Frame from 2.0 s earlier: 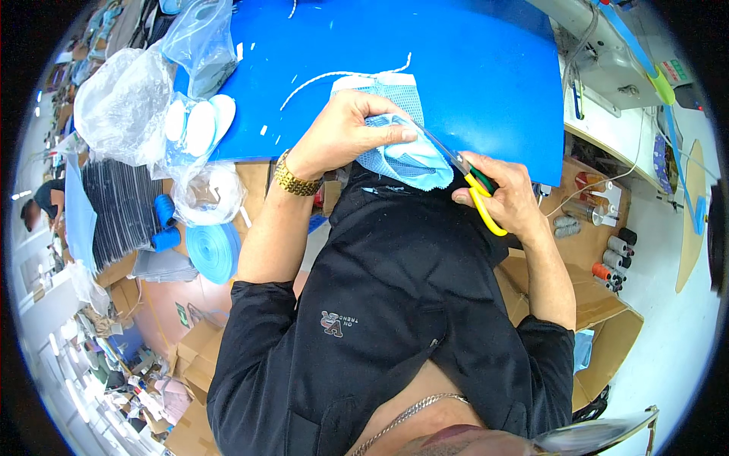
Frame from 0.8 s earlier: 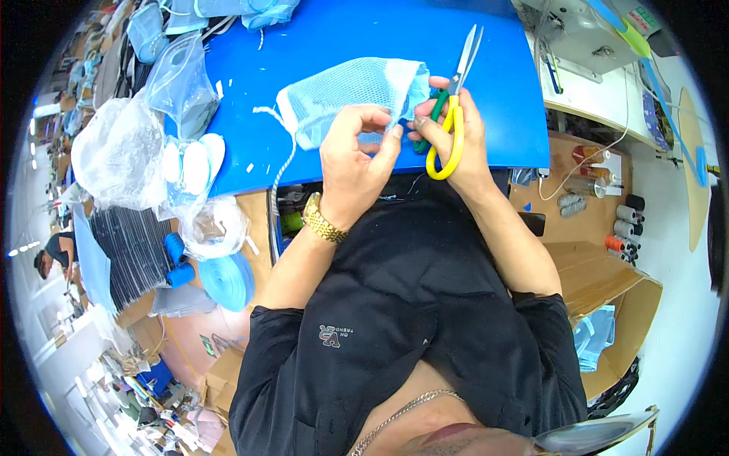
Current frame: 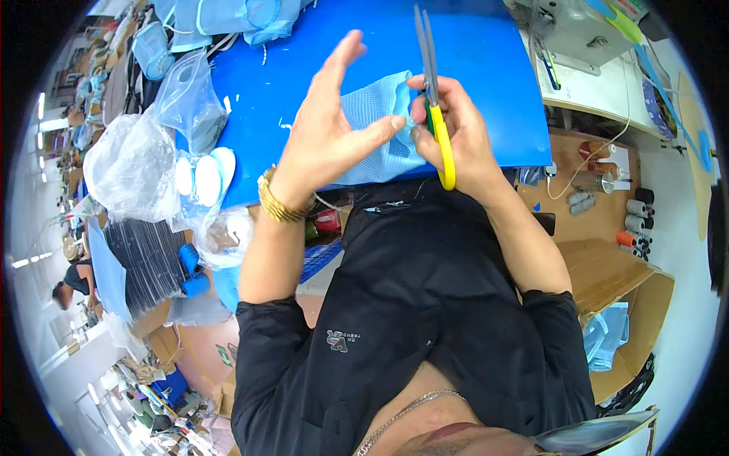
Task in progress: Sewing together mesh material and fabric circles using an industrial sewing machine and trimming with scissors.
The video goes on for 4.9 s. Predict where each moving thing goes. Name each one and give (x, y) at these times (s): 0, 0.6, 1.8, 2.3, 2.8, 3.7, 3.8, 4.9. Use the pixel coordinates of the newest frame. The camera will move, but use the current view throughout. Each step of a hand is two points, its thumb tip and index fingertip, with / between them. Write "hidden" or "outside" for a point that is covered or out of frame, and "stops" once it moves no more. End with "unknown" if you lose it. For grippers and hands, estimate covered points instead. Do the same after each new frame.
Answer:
scissors with yellow and green handles: (434, 105) (456, 99) (473, 159) (483, 111) (480, 51) stops
light blue mesh drawstring bag: (374, 128) (394, 170) (380, 180) (368, 152) (381, 74) (416, 83) (411, 80) (411, 80)
left hand: (398, 124)/(358, 40) (419, 135)/(416, 118) (407, 142)/(410, 131) (377, 102)/(379, 98) (375, 103)/(377, 82) (363, 106)/(361, 99) (290, 122)/(287, 117) (227, 184)/(225, 188)
right hand: (413, 135)/(412, 85) (431, 125)/(433, 72) (464, 189)/(454, 141) (477, 127)/(480, 94) (413, 108)/(423, 55) (445, 118)/(443, 110) stops

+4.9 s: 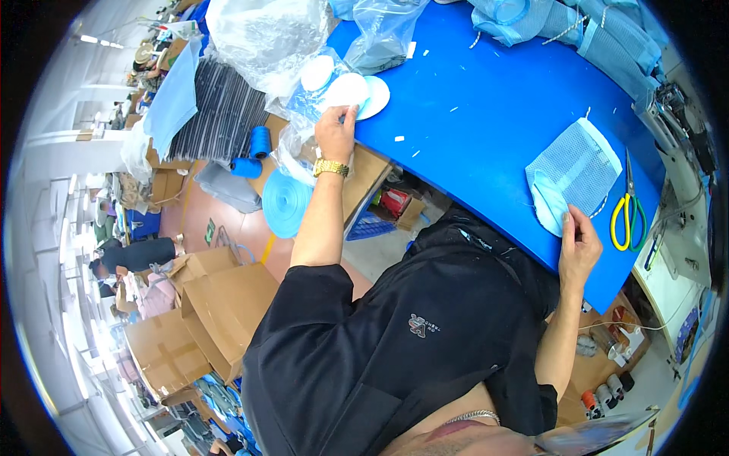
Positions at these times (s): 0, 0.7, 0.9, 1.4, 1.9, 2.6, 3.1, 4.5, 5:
light blue mesh drawstring bag: (573, 173) (573, 173) (573, 173) (569, 173) (568, 175) (567, 177) (566, 178) (571, 186) (547, 142)
light blue fabric circle: (347, 92) (327, 94) (292, 87) (532, 210) (537, 226) (539, 231) (537, 234) (542, 225) (610, 130)
left hand: (356, 109)/(350, 111) (324, 91)/(323, 89) (296, 80)/(294, 82) (518, 184)/(520, 176) (537, 203)/(537, 196) (536, 209)/(531, 199) (536, 207)/(530, 198) (543, 182)/(545, 169) (600, 103)/(604, 102)
right hand: (567, 217)/(570, 208) (566, 217)/(570, 209) (565, 216)/(568, 208) (563, 214)/(565, 206) (553, 220)/(555, 215) (544, 223)/(550, 224) (547, 225)/(550, 229) (553, 220)/(553, 224) (593, 151)/(586, 159)

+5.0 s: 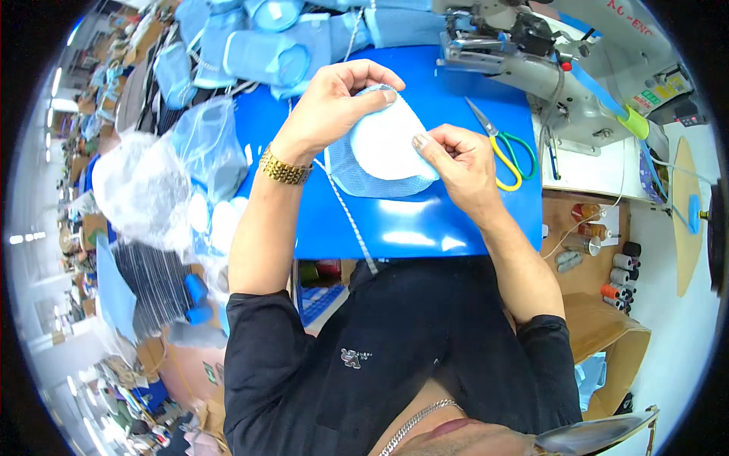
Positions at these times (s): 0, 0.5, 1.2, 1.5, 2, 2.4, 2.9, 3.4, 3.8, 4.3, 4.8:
light blue mesh drawstring bag: (370, 171) (417, 95) (420, 95) (421, 92) (412, 83) (416, 87) (414, 90) (409, 82) (430, 72) (437, 64) (423, 69)
light blue fabric circle: (388, 138) (428, 63) (434, 62) (433, 57) (431, 56) (427, 60) (423, 61) (418, 48) (455, 30) (456, 25) (445, 34)
left hand: (392, 97)/(398, 90) (431, 45)/(431, 38) (436, 45)/(436, 39) (437, 41)/(439, 34) (434, 34)/(436, 30) (420, 35)/(425, 33) (411, 35)/(424, 31) (357, 39)/(359, 34) (236, 231)/(239, 229) (242, 277)/(241, 278) (242, 275)/(244, 278)
right hand: (416, 142)/(417, 151) (450, 87)/(450, 100) (459, 87)/(460, 99) (455, 80)/(454, 92) (447, 73)/(440, 82) (443, 71)/(434, 80) (443, 71)/(433, 79) (443, 77)/(438, 85) (495, 64)/(485, 59) (496, 55)/(485, 51) (480, 57)/(470, 58)

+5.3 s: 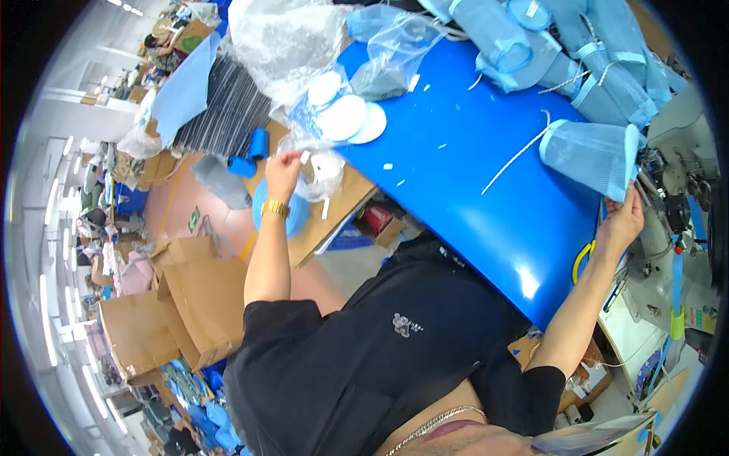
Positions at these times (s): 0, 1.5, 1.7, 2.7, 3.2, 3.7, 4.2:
light blue mesh drawstring bag: (592, 156) (595, 167) (595, 167) (595, 167) (589, 170) (594, 171) (595, 169)
light blue fabric circle: (632, 154) hidden hidden (617, 150) (619, 161) (618, 169) (619, 169)
small white label: (304, 157) (529, 233) (529, 229) (569, 216) (633, 176) (622, 173) (623, 173)
left hand: (299, 158)/(301, 154) (516, 223)/(515, 234) (517, 232)/(517, 233) (544, 210)/(547, 207) (620, 167)/(617, 160) (610, 164)/(600, 161) (614, 164)/(604, 162)
right hand: (629, 187)/(622, 181) (536, 232)/(540, 227) (537, 233)/(539, 223) (559, 230)/(557, 225) (609, 169)/(595, 178) (603, 178)/(594, 184) (606, 179)/(596, 182)

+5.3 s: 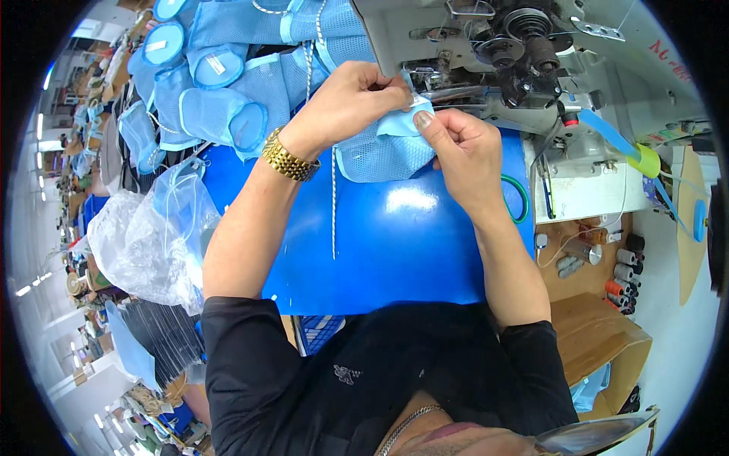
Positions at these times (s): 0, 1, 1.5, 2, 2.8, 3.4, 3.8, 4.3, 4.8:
light blue mesh drawstring bag: (380, 154) (400, 130) (403, 143) (393, 146) (398, 148) (403, 147) (407, 145) (406, 140) (402, 135)
light blue fabric circle: (402, 120) (390, 95) (412, 103) (391, 103) (401, 94) (404, 96) (407, 93) (399, 88) (399, 88)
small white label: (417, 101) hidden hidden (396, 78) stops
left hand: (407, 94)/(403, 102) (392, 159)/(399, 148) (393, 143)/(423, 130) (365, 128)/(375, 100) (383, 125)/(411, 103) (393, 119)/(413, 99) (394, 122)/(413, 102) (396, 119)/(413, 100) (387, 117)/(413, 103)
right hand: (419, 114)/(418, 130) (424, 148)/(438, 159) (420, 162)/(426, 151) (414, 162)/(415, 144) (413, 151)/(413, 134) (419, 135)/(416, 122) (421, 145)/(431, 151) (425, 134)/(435, 142) (424, 134)/(432, 140)

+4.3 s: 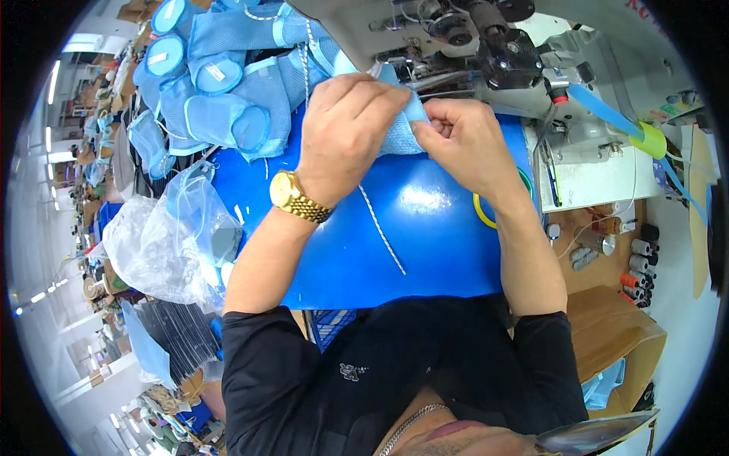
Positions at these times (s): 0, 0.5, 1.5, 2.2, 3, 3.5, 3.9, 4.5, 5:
light blue mesh drawstring bag: (395, 130) (391, 126) (395, 115) (391, 130) (383, 137) (385, 143) (390, 140) (393, 122) (334, 87)
left hand: (387, 111)/(401, 91) (378, 110)/(401, 93) (386, 112)/(396, 93) (381, 116)/(397, 94) (363, 122)/(385, 104) (368, 117)/(395, 101) (378, 112)/(399, 95) (385, 113)/(395, 98) (395, 109)/(406, 94)
right hand: (418, 124)/(430, 131) (416, 124)/(427, 130) (416, 115)/(429, 119) (416, 111)/(413, 114) (407, 151)/(426, 158) (409, 127)/(406, 114) (411, 116)/(406, 109) (411, 123)/(427, 132) (413, 119)/(419, 124)

